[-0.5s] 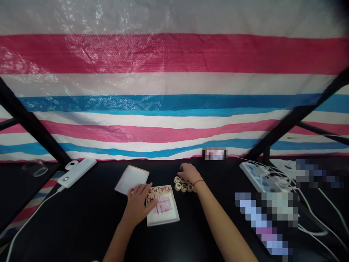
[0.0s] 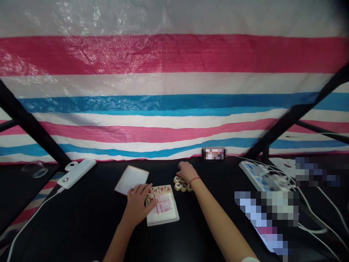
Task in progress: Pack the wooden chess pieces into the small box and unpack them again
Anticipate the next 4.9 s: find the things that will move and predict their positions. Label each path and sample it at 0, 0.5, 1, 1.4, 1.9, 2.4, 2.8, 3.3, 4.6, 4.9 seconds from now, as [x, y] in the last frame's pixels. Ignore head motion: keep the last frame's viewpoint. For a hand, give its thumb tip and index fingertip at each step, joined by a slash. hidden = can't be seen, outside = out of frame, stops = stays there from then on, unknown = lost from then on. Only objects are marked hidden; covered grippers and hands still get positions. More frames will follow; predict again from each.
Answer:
round wooden chess piece: hidden hidden [154, 191] [156, 200] hidden hidden hidden hidden hidden hidden
round wooden chess piece: hidden [174, 168] [161, 183] [175, 176] [174, 177] [164, 199] [161, 202] [157, 199] [155, 198] [155, 198]
left hand: [152, 199]/[152, 185] [152, 195]/[152, 181] [153, 194]/[154, 187] [155, 202]/[157, 199] [157, 204]/[158, 203] [156, 200]/[158, 187] [157, 204]/[158, 186] [157, 206]/[158, 187] [154, 202]/[157, 187] [154, 202]/[157, 187]
right hand: [179, 173]/[178, 170] [172, 172]/[172, 168] [159, 185]/[160, 180] [174, 175]/[174, 173] [172, 177]/[172, 175] [166, 202]/[160, 197] [164, 206]/[157, 204] [162, 203]/[156, 203] [185, 174]/[183, 172] [184, 175]/[184, 172]

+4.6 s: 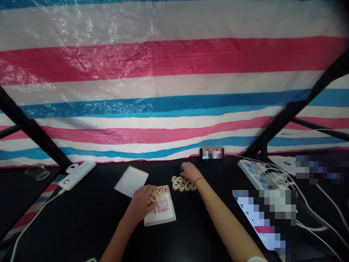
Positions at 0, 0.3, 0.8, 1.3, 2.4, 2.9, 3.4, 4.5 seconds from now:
round wooden chess piece: hidden hidden hidden [156, 192] hidden [160, 200] hidden hidden
round wooden chess piece: hidden [183, 170] [167, 185] [175, 182] [169, 188] [168, 190] [167, 194] [161, 197]
left hand: [153, 202]/[156, 187] [152, 202]/[156, 187] [159, 195]/[161, 183] [155, 194]/[157, 192] [161, 202]/[162, 202] [160, 201]/[161, 192] [161, 201]/[161, 186] [159, 201]/[161, 187]
right hand: [183, 174]/[181, 172] [182, 175]/[182, 172] [163, 186]/[162, 184] [173, 180]/[170, 178] [168, 188]/[165, 186] [165, 191]/[164, 187] [168, 198]/[164, 192] [164, 201]/[163, 202]

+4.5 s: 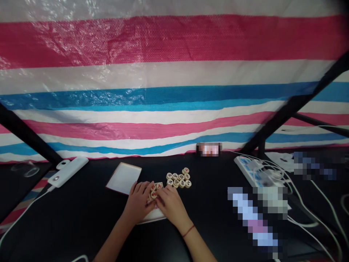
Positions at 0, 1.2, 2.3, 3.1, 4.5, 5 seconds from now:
round wooden chess piece: [186, 171] [183, 166] [170, 183] [169, 186] [160, 194] [159, 193]
left hand: [153, 198]/[155, 183] [156, 196]/[157, 181] [160, 199]/[161, 198] [160, 195]/[162, 186] [147, 198]/[150, 185] [144, 199]/[149, 187]
right hand: [158, 198]/[156, 200] [183, 169]/[181, 167] [169, 183]/[170, 179] [167, 186]/[167, 182] [164, 201]/[160, 198] [163, 200]/[157, 196]

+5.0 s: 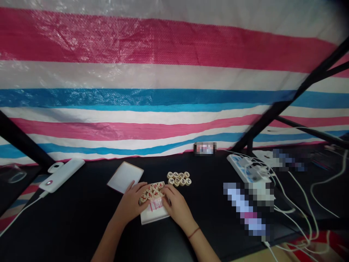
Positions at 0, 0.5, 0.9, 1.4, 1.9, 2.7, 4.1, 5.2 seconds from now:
round wooden chess piece: [170, 175] [170, 175] [170, 175] [170, 175] [165, 177] [155, 180] [166, 190] [145, 207]
left hand: [146, 199]/[151, 186] [146, 198]/[151, 186] [146, 198]/[151, 187] [145, 199]/[151, 187] [145, 198]/[151, 186] [147, 190]/[150, 179] [145, 211]/[148, 212] [139, 195]/[145, 188]
right hand: [166, 198]/[160, 195] [166, 199]/[160, 194] [166, 198]/[160, 194] [170, 190]/[167, 187] [167, 175]/[167, 171] [155, 182]/[154, 177] [165, 192]/[164, 189] [147, 211]/[141, 207]

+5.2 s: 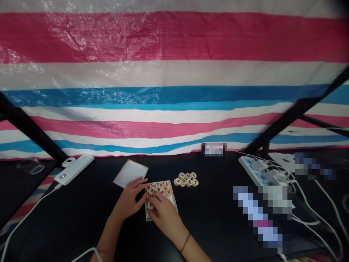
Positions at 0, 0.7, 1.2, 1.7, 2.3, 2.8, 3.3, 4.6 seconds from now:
round wooden chess piece: [182, 175] [182, 175] hidden hidden [168, 176] [164, 187] [172, 191] [158, 201]
left hand: [145, 193]/[151, 185] [147, 192]/[150, 186] [147, 192]/[150, 187] [147, 192]/[150, 186] [152, 192]/[154, 180] [155, 192]/[155, 189] [151, 196]/[152, 191] [153, 204]/[159, 185]
right hand: [153, 209]/[147, 205] [153, 208]/[149, 199] [179, 172]/[180, 169] [179, 175]/[179, 171] [165, 178]/[165, 174] [162, 187]/[163, 184] [171, 190]/[169, 189] [163, 206]/[156, 203]

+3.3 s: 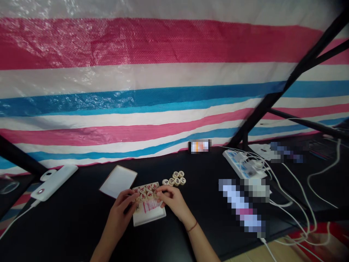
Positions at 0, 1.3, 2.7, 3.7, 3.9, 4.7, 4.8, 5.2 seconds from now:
round wooden chess piece: [159, 194] [146, 205] stops
round wooden chess piece: [176, 175] [176, 175] hidden hidden hidden [153, 198] [156, 194] [168, 183]
left hand: [137, 202]/[139, 195] [141, 209]/[146, 189] [146, 205]/[151, 187] [147, 204]/[151, 193] [145, 205]/[149, 195] [150, 205]/[152, 192] [150, 207]/[153, 195] [139, 207]/[139, 206]
right hand: [157, 193]/[157, 191] [151, 210]/[144, 208] [173, 174]/[171, 170] [176, 177]/[174, 171] [178, 178]/[177, 174] [149, 202]/[149, 198] [148, 204]/[149, 200] [169, 180]/[169, 179]

